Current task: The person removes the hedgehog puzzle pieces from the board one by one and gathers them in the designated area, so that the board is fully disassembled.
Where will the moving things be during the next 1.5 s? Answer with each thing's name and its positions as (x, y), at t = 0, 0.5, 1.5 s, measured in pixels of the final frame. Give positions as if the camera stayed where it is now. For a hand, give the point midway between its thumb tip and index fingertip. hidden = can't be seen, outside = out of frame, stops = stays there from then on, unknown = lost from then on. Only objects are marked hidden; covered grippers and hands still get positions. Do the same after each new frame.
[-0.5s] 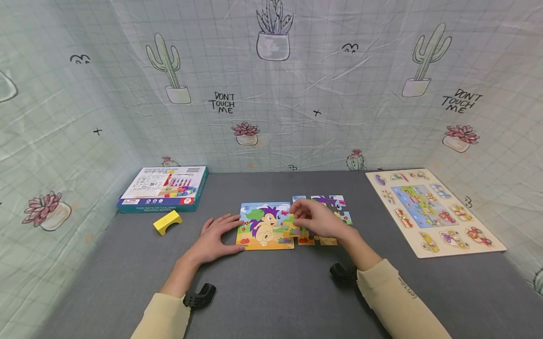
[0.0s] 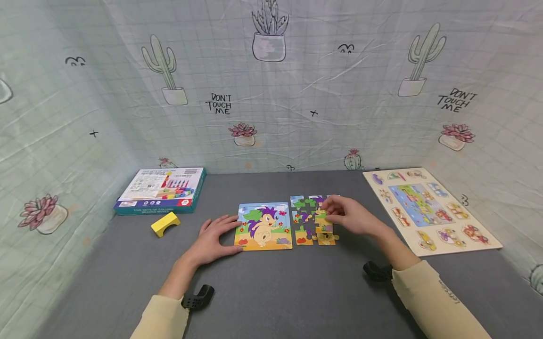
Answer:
yellow-orange corner jigsaw piece: (323, 220) (342, 229) (347, 237)
right hand: (323, 216) (340, 221) (345, 229)

